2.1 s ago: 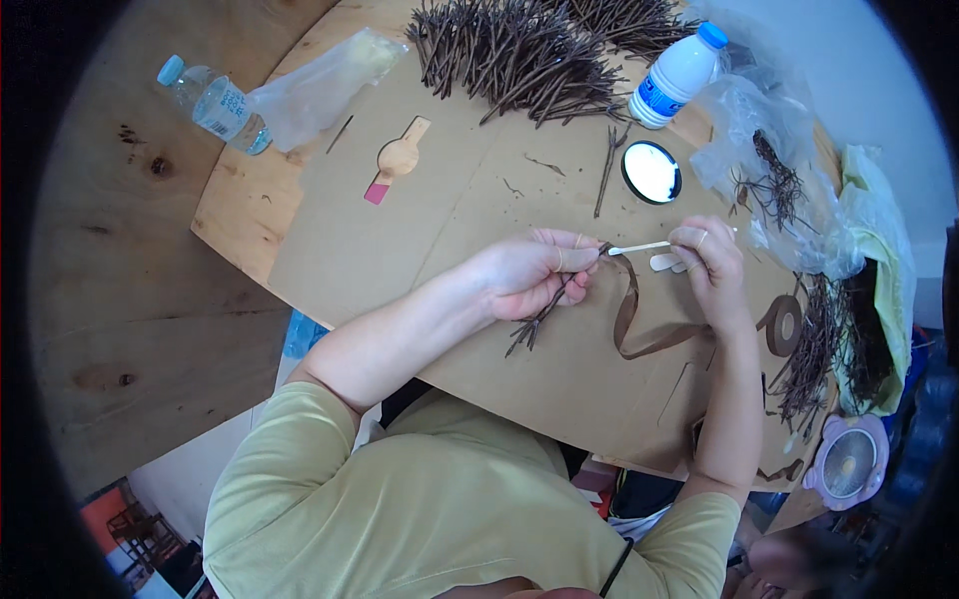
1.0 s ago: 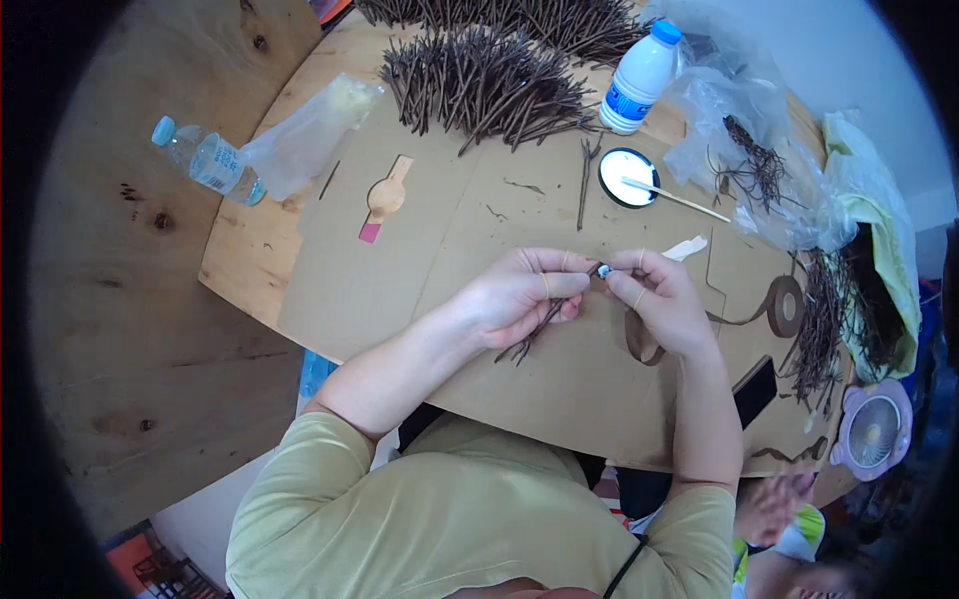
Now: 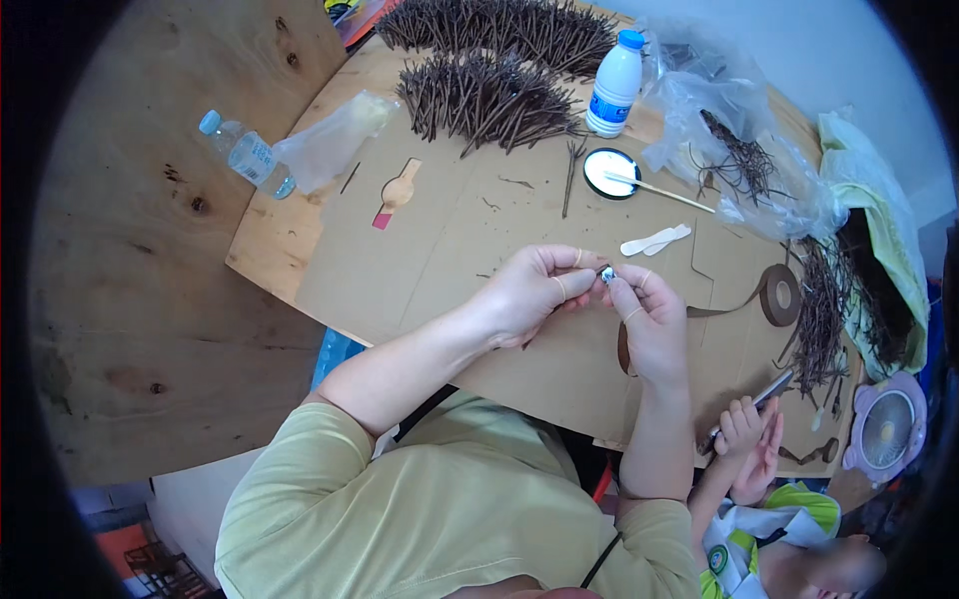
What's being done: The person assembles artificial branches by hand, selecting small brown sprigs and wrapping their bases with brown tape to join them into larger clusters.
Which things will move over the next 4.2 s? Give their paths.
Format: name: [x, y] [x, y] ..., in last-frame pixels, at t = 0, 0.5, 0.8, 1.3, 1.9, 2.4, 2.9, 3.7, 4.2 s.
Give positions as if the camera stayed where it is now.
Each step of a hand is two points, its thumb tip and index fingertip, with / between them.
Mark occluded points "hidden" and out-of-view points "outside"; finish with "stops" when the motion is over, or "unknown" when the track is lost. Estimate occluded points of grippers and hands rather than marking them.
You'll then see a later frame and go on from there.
brown forked sprig: [596, 276] [610, 278] [610, 278] [552, 303] [553, 292] [542, 270] [547, 266] hidden hidden
brown tape strip with roll: [623, 353] [721, 321] [717, 325] [694, 319] [641, 299] [611, 266] [597, 259] [631, 235] [631, 235]
left hand: [595, 277]/[609, 269] [606, 279]/[620, 269] [603, 277]/[614, 266] [574, 252]/[582, 246] [563, 246]/[558, 238] [560, 231]/[559, 211] [561, 225]/[566, 212] [503, 164]/[525, 150] [460, 113]/[500, 99]
right hand: [614, 283]/[607, 269] [621, 285]/[618, 271] [619, 284]/[619, 279] [608, 284]/[623, 252] [593, 288]/[593, 272] [572, 306]/[585, 258] [558, 309]/[567, 276] [584, 286]/[584, 253] [569, 300]/[565, 270]

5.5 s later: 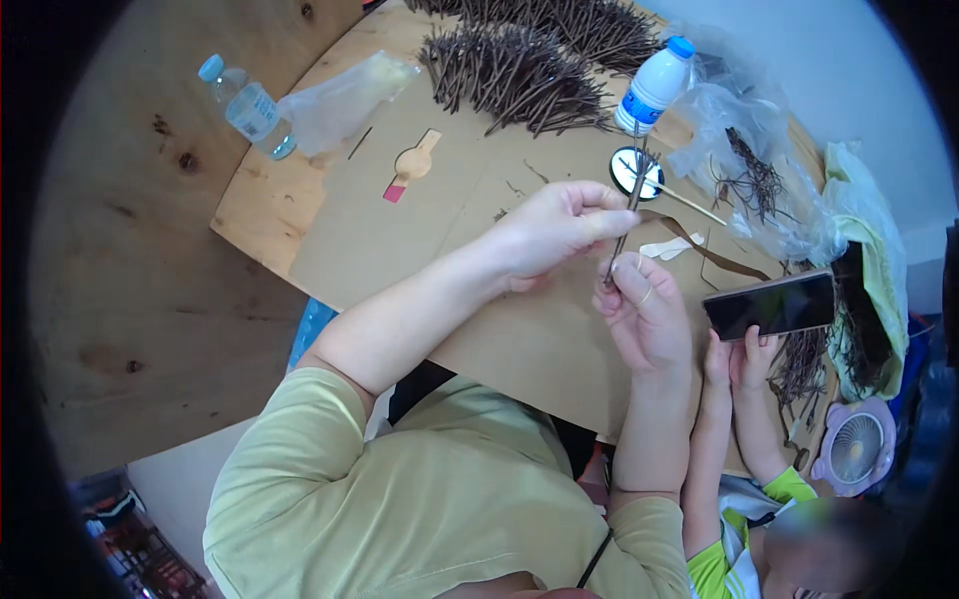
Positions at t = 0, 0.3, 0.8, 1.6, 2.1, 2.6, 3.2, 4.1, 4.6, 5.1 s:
brown sprig cluster: [629, 213] [621, 214] [616, 211] [613, 201] [609, 200] [608, 203] [603, 198] [601, 199] [595, 203] [605, 187]
left hand: [635, 221]/[628, 228] [631, 223]/[627, 229] [627, 215]/[625, 220] [623, 207]/[617, 212] [621, 210]/[610, 214] [618, 208]/[601, 214] [610, 202]/[592, 206] [606, 204]/[600, 204] [603, 210]/[598, 207] [616, 190]/[615, 191]
right hand: [627, 266]/[609, 266] [617, 275]/[599, 282] [622, 271]/[599, 279] [620, 281]/[602, 276] [614, 283]/[600, 277] [612, 281]/[597, 273] [586, 290]/[593, 275] [623, 276]/[608, 272] [611, 272]/[602, 269] [621, 278]/[606, 273]

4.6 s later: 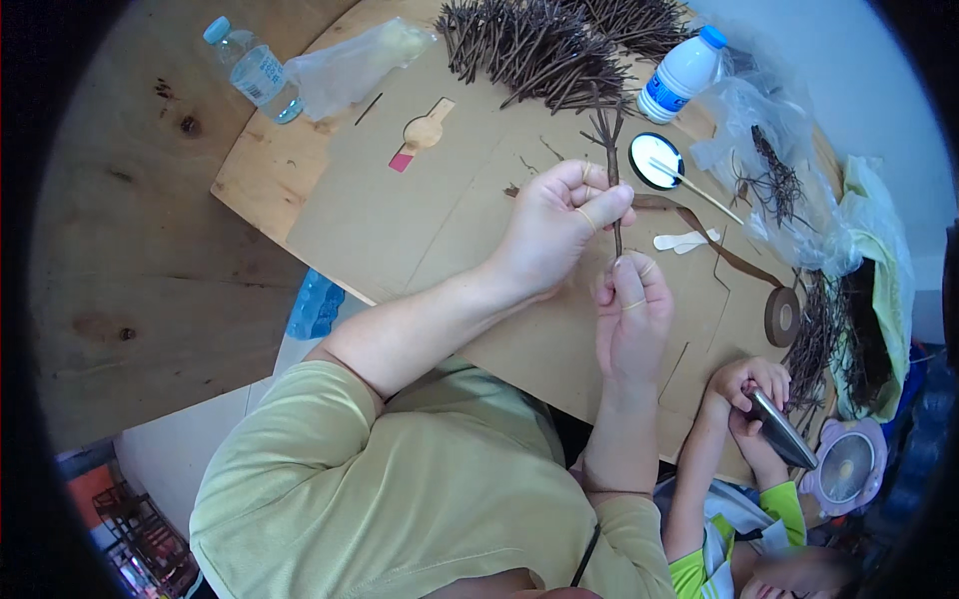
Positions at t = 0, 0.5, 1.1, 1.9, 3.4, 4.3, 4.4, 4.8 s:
brown sprig cluster: [614, 187] [628, 172] [631, 186] [632, 198] [625, 228] [627, 228] [626, 228] [628, 236]
left hand: [623, 196]/[618, 192] [639, 175]/[637, 176] [643, 192]/[634, 192] [643, 219]/[626, 216] [639, 211]/[646, 211] [637, 257]/[639, 236] [635, 258]/[638, 240] [632, 229]/[637, 222]
right hand: [626, 261]/[617, 257] [635, 269]/[620, 262] [637, 270]/[638, 263] [645, 281]/[646, 281] [625, 286]/[612, 272] [627, 282]/[629, 275] stops

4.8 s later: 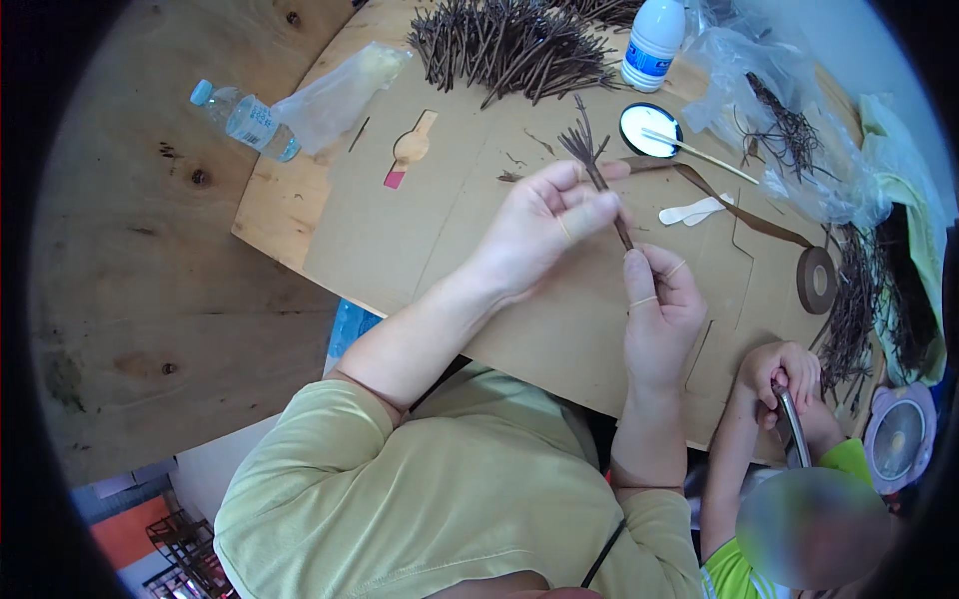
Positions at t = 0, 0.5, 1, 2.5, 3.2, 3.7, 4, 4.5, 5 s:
brown sprig cluster: [614, 214] [620, 235] [623, 243] [622, 239] [619, 231] [624, 234] [622, 233] [628, 225] [623, 220]
left hand: [613, 206]/[619, 197] [617, 223]/[627, 226] [618, 219]/[634, 221] [627, 223]/[619, 237] [611, 206]/[624, 218] [626, 226]/[637, 229] [620, 222]/[637, 232] [620, 206]/[648, 219] [619, 218]/[655, 206]
right hand: [631, 260]/[631, 252] [624, 251]/[612, 247] [631, 263]/[612, 259] [612, 259]/[634, 245] [625, 259]/[627, 249] [630, 260]/[627, 253] [639, 261]/[619, 259] [646, 252]/[632, 280] [636, 246]/[619, 259]

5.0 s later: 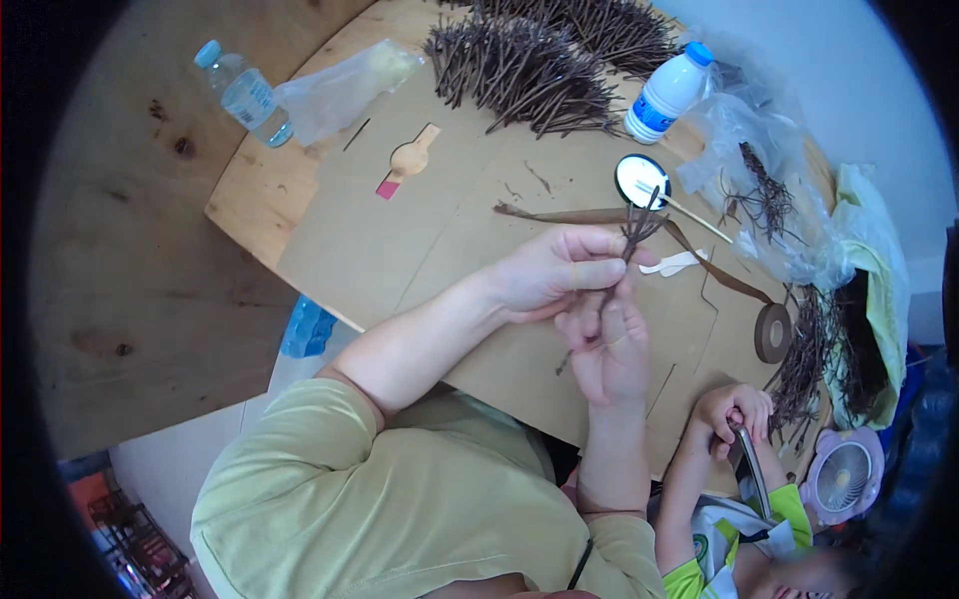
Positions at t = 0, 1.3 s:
brown sprig cluster: [617, 273] [582, 237]
left hand: [617, 273]/[648, 263] [592, 211]/[600, 206]
right hand: [624, 296]/[608, 307] [645, 239]/[646, 208]

